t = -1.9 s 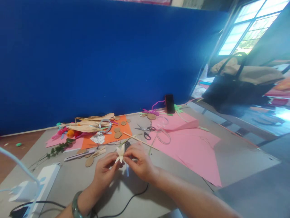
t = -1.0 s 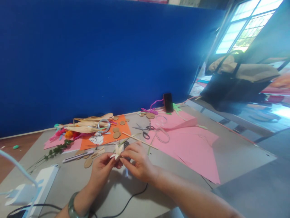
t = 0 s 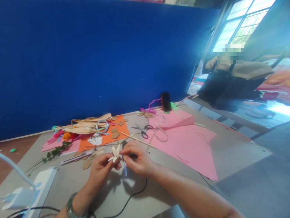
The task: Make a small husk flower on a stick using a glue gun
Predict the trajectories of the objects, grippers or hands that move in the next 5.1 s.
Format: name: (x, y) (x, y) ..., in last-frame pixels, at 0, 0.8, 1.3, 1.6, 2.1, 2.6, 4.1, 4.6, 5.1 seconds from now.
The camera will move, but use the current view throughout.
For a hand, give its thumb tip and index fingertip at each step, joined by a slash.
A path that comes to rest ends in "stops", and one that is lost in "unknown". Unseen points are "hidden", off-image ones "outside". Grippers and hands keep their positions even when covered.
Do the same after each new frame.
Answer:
small cream husk flower: (116, 154) (112, 149) (103, 143) (109, 141) (105, 145) (104, 149) (113, 154) (112, 156) (111, 157)
single cream husk petal: hidden hidden hidden hidden (123, 141) (109, 145) (118, 143) (112, 150) (106, 148)
left hand: (117, 158)/(118, 162) (113, 154)/(115, 155) (106, 147)/(106, 146) (113, 147)/(110, 147) (109, 150)/(108, 150) (105, 153)/(106, 152) (107, 156)/(109, 159) (111, 154)/(112, 153) (106, 150)/(108, 150)
right hand: (125, 155)/(121, 155) (135, 136)/(132, 133) (139, 143)/(139, 143) (139, 143)/(139, 144) (125, 142)/(125, 143) (106, 150)/(108, 152) (117, 145)/(119, 148) (112, 154)/(113, 157) (144, 131)/(144, 131)

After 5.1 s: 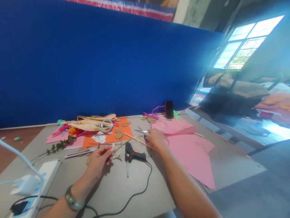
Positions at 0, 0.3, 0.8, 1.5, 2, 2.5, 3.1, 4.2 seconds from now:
single cream husk petal: (113, 147) (112, 146) (110, 145) (120, 152) (117, 150) (111, 150) stops
black-handled scissors: (145, 133) (144, 131) (137, 127) (123, 144) (123, 143) (123, 146) (122, 151) (125, 147)
left hand: (114, 148)/(114, 149) (113, 147)/(113, 147) (113, 148)/(111, 146) (119, 155)/(118, 150) (117, 152)/(115, 155) (111, 148)/(108, 152) (111, 150)/(109, 151) (111, 148)/(112, 151)
right hand: (147, 135)/(147, 135) (146, 134)/(144, 134) (136, 131)/(136, 132) (120, 153)/(129, 144) (118, 152)/(127, 146) (124, 156)/(124, 146) (123, 165)/(125, 152) (123, 155)/(125, 148)

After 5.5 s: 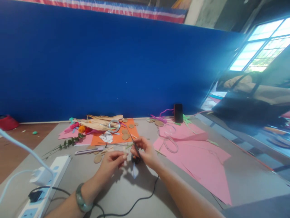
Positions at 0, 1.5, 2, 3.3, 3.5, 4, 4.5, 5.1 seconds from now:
single cream husk petal: (126, 154) (117, 147) (117, 147) (117, 144) stops
black-handled scissors: (135, 145) (127, 156) (127, 156) (133, 150) (128, 156) (125, 156) stops
left hand: (127, 156)/(127, 158) (122, 151)/(120, 155) (121, 151)/(120, 155) (120, 147)/(121, 151) (117, 147)/(119, 150) (117, 147)/(118, 153) (117, 147)/(117, 155) (117, 147)/(118, 152)
right hand: (130, 150)/(134, 144) (125, 165)/(129, 157) (126, 166)/(130, 157) (130, 156)/(134, 148) (123, 167)/(129, 155) (122, 167)/(127, 156) stops

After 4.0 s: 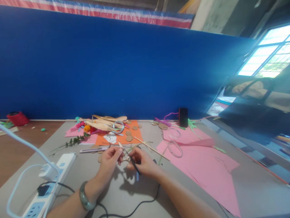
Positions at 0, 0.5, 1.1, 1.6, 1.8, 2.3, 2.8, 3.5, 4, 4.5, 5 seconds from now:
small cream husk flower: (126, 158) (126, 158) (126, 158) (126, 158) (126, 158) (126, 158) (126, 158) (126, 158) (126, 158) (129, 159) (131, 151)
single cream husk petal: (121, 145) (120, 145) (120, 145) (122, 146) (122, 147) (121, 146) (123, 145) (126, 148) (134, 150) (138, 147) (136, 150)
black-handled scissors: (130, 157) (130, 158) (130, 158) (131, 157) (131, 157) (141, 150) (154, 144) (156, 145) stops
left hand: (122, 148)/(122, 154) (122, 148)/(122, 155) (122, 148)/(122, 153) (123, 150)/(123, 154) (123, 150)/(124, 154) (122, 148)/(123, 152) (124, 148)/(123, 152) (125, 151)/(125, 155) (126, 157)/(127, 157) (126, 157)/(125, 160) (129, 155)/(128, 157)
right hand: (126, 168)/(131, 157) (124, 168)/(130, 158) (125, 166)/(131, 158) (127, 166)/(132, 158) (127, 166)/(132, 158) (136, 149)/(140, 147) (158, 148)/(156, 142) (145, 144)/(146, 142) (134, 150)/(136, 153) (139, 144)/(139, 146) (137, 149)/(138, 151)

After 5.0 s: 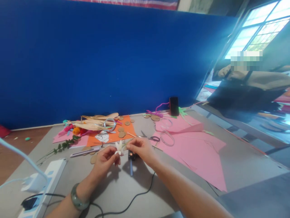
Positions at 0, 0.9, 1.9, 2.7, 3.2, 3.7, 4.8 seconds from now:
small cream husk flower: (119, 148) (121, 151) (121, 152) (114, 145) (112, 144) stops
black hot glue gun: (133, 155) hidden hidden (134, 152) (134, 139) (124, 146) (123, 148)
left hand: (119, 152)/(119, 155) (121, 155)/(122, 157) (121, 156)/(122, 159) (116, 146)/(115, 150) (113, 144)/(112, 149) stops
right hand: (126, 145)/(128, 147) (124, 147)/(127, 150) (124, 148)/(126, 151) (140, 155)/(138, 149) (135, 145)/(133, 142) (123, 151)/(120, 149) (125, 151)/(124, 154)

